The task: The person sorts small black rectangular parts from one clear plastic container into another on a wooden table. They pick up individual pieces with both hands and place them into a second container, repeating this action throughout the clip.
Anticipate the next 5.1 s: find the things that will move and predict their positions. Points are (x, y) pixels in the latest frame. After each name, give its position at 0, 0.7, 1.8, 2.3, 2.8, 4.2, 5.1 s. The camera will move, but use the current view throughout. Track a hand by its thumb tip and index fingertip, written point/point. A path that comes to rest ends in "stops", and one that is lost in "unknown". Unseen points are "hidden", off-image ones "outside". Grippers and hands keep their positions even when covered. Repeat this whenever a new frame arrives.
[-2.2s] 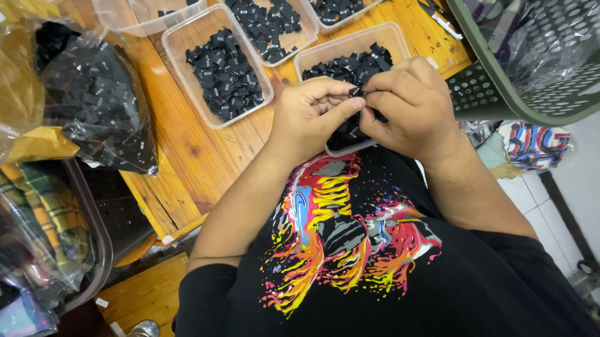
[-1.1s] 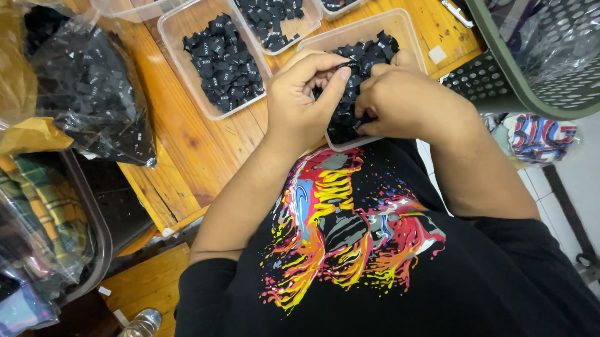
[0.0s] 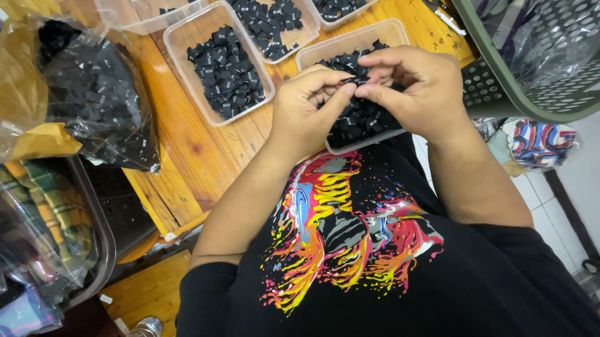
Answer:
left hand: (352, 87)/(353, 82) (355, 90)/(350, 96) (350, 84)/(349, 86) (357, 93)/(356, 92) (359, 96)/(360, 92) (353, 86)/(356, 83) (356, 87)/(358, 87)
right hand: (357, 91)/(364, 62) (355, 103)/(365, 60) (376, 101)/(380, 99) (361, 108)/(388, 80) (369, 94)/(381, 75) (393, 88)/(393, 78) (387, 90)/(388, 86)

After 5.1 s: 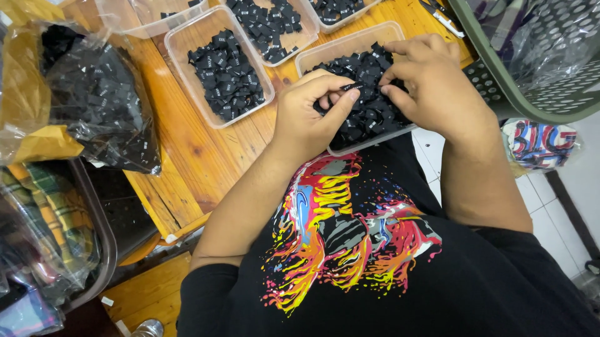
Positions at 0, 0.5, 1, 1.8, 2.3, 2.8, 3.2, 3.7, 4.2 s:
small black label: hidden hidden (378, 81) (366, 95) (362, 88) hidden hidden hidden hidden
right hand: (386, 92)/(387, 88) (382, 82)/(390, 81) (384, 82)/(386, 79) (370, 97)/(376, 96) (364, 88)/(371, 89) (375, 84)/(379, 74) (367, 117)/(373, 101) (365, 123)/(367, 98) (364, 121)/(363, 103)

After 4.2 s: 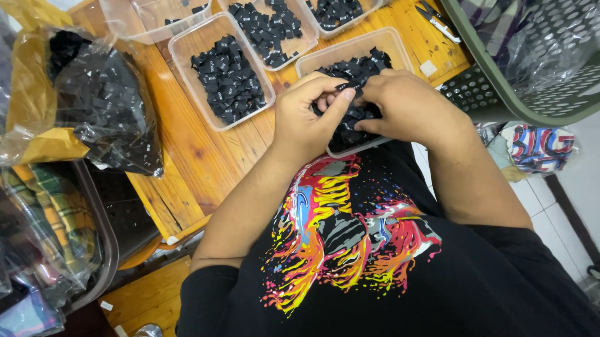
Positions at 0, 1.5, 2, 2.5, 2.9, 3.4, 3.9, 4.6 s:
small stack of black labels: (345, 86) (338, 82) (337, 81) (337, 81) (335, 80) (330, 77) (330, 78) (339, 82)
left hand: (348, 88)/(351, 85) (342, 85)/(343, 79) (342, 85)/(342, 80) (341, 87)/(343, 86) (339, 83)/(340, 80) (334, 80)/(336, 80) (335, 81)/(336, 81) (343, 86)/(345, 86)
right hand: (362, 123)/(361, 106) (344, 119)/(346, 114) (356, 109)/(361, 106) (356, 110)/(361, 102) (352, 121)/(353, 109) (353, 119)/(350, 105) (349, 119)/(355, 112) (368, 95)/(380, 97)

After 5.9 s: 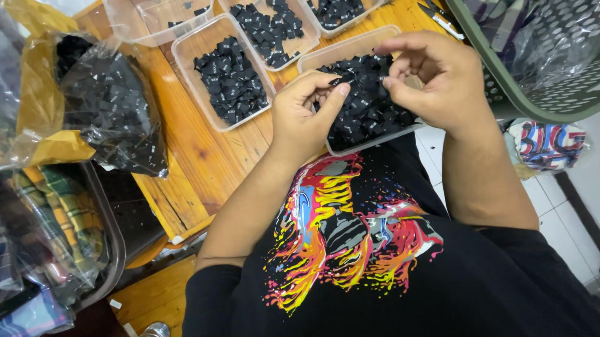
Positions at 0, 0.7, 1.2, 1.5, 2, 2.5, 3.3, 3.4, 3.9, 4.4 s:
small stack of black labels: (338, 81) (349, 89) (353, 94) (323, 73) (323, 73) (326, 74) (329, 75) (329, 75) stops
small black label: (382, 81) (363, 89) hidden hidden hidden hidden hidden hidden hidden hidden
left hand: (344, 87)/(345, 84) (356, 98)/(354, 102) (361, 101)/(361, 98) (332, 81)/(328, 75) (331, 81)/(329, 74) (333, 81)/(330, 77) (335, 82)/(334, 76) (337, 81)/(334, 78) (338, 83)/(334, 77) (340, 86)/(338, 78)
right hand: (384, 78)/(388, 46) (361, 92)/(370, 53) (367, 97)/(371, 63) (386, 69)/(385, 52) (363, 92)/(367, 74) (369, 81)/(370, 79) (372, 83)/(372, 76) (372, 82)/(367, 70) (369, 85)/(364, 75) (361, 102)/(379, 93)

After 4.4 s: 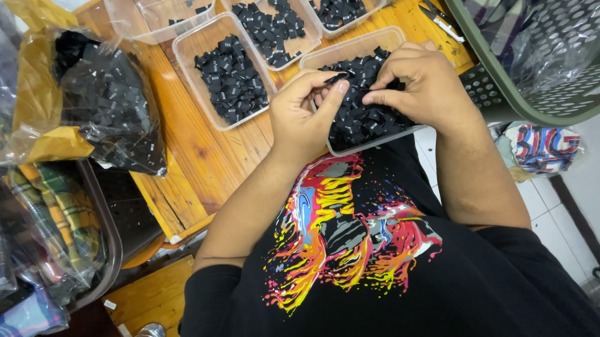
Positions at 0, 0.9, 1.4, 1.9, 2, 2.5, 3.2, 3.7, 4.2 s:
small stack of black labels: (336, 78) (344, 82) (338, 78) (352, 89) (355, 91) (357, 90) (328, 71) stops
small black label: hidden (365, 85) (379, 82) (364, 94) hidden hidden hidden hidden hidden
left hand: (343, 86)/(341, 78) (350, 88)/(350, 81) (345, 86)/(344, 83) (355, 96)/(358, 88) (358, 99)/(360, 90) (362, 99)/(364, 92) (335, 78)/(334, 77) stops
right hand: (362, 102)/(380, 93) (367, 85)/(371, 81) (377, 94)/(378, 65) (362, 104)/(368, 74) (362, 101)/(369, 74) (369, 93)/(373, 65) (362, 99)/(356, 87) (362, 106)/(357, 89) (361, 100)/(353, 92)

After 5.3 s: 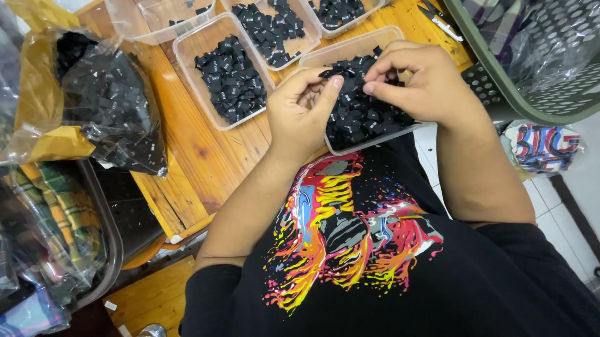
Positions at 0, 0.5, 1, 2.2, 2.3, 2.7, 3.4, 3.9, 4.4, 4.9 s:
small stack of black labels: (331, 73) (342, 79) (348, 82) (333, 75) (333, 75) (336, 75) (348, 86) stops
small black label: hidden hidden hidden hidden hidden (374, 95) (361, 90) hidden hidden hidden
left hand: (338, 80)/(335, 80) (348, 86)/(348, 82) (356, 91)/(353, 84) (340, 81)/(337, 89) (341, 81)/(336, 90) (344, 83)/(337, 93) (355, 91)/(354, 92) stops
right hand: (364, 86)/(369, 82) (363, 83)/(368, 78) (356, 84)/(361, 79) (374, 114)/(376, 111) (376, 110)/(377, 105) (374, 102)/(378, 97) (360, 93)/(366, 89) stops

